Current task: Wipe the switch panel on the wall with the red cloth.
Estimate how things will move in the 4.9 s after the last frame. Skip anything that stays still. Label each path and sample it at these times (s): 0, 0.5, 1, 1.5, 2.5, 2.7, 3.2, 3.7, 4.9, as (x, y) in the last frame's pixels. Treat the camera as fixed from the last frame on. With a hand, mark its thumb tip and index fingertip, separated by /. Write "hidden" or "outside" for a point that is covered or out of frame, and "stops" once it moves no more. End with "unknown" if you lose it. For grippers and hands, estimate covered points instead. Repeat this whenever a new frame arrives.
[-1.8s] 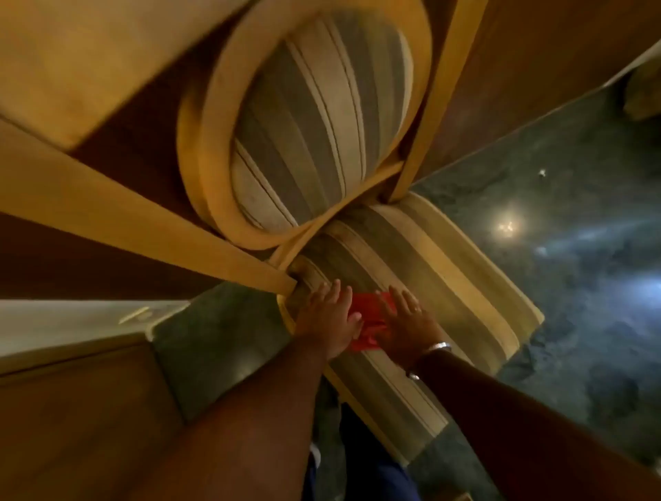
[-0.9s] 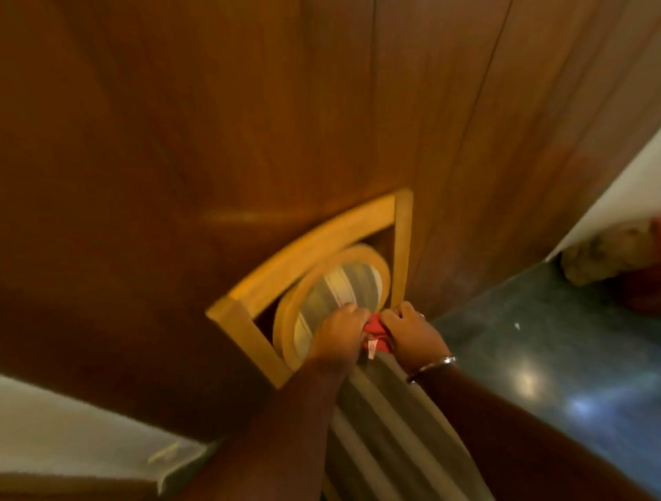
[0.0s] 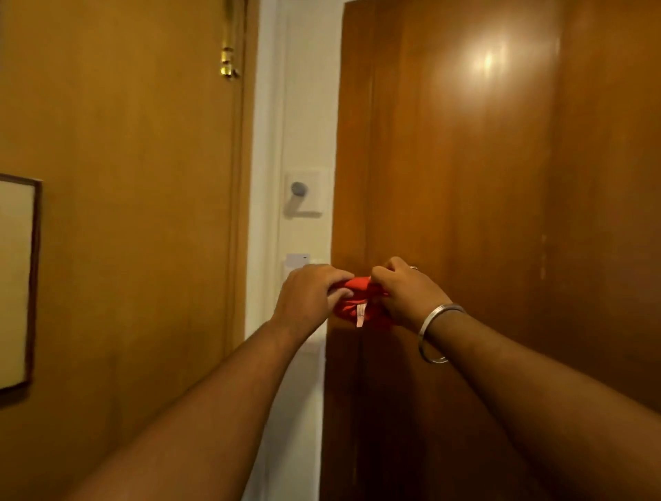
red cloth: (364, 300) (292, 294) (286, 293) (293, 282) (288, 281) (292, 280) (284, 282) (283, 275) (287, 298)
left hand: (353, 289)/(354, 276) (287, 276)/(286, 268) (292, 305)/(277, 270) (300, 309)/(277, 270) (301, 310)/(276, 271) (302, 310)/(279, 272) (298, 307)/(279, 271) (298, 308)/(280, 271) (296, 302)/(278, 271)
right hand: (378, 294)/(375, 281) (300, 299)/(301, 269) (298, 315)/(297, 282) (307, 299)/(307, 276) (303, 306)/(288, 284) (323, 301)/(291, 287) (304, 303)/(287, 291) (306, 290)/(291, 276) (300, 316)/(287, 301)

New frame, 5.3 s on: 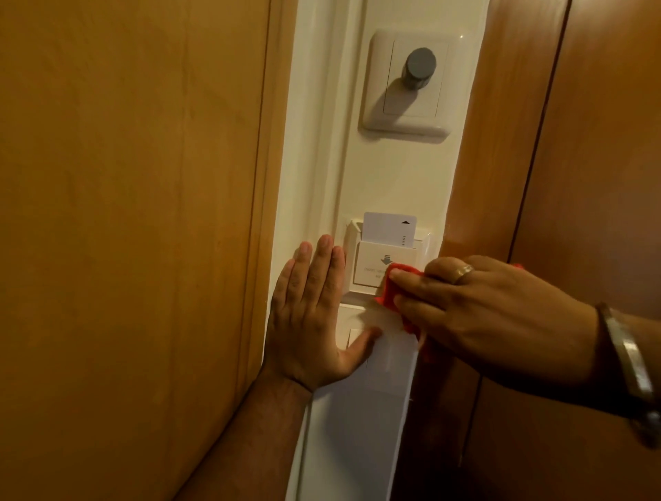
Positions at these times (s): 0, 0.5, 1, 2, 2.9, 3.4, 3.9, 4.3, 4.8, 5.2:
red cloth: (405, 293) (435, 284) (429, 283) (426, 276) (427, 332) (394, 321) (378, 280) (375, 271) (390, 281) (394, 267)
right hand: (444, 340)/(403, 299) (479, 328)/(434, 291) (464, 322)/(423, 286) (449, 303)/(417, 275) (460, 360)/(425, 327) (412, 351)/(383, 321) (403, 336)/(374, 276) (417, 302)/(373, 274) (441, 320)/(393, 289) (447, 311)/(400, 283)

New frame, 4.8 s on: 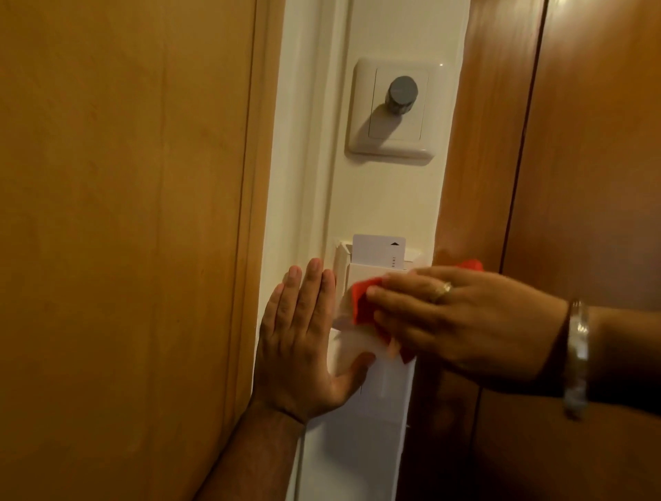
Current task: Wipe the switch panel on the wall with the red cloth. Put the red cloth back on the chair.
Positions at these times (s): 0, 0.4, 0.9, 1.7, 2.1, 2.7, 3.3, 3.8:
red cloth: (380, 305) (384, 290) (402, 293) outside outside outside outside hidden
left hand: (374, 342)/(326, 268) (372, 341)/(325, 269) (372, 341)/(327, 267) outside/(605, 343) outside outside outside unknown
right hand: (433, 343)/(384, 313) (439, 334)/(391, 306) (453, 334)/(407, 294) outside unknown

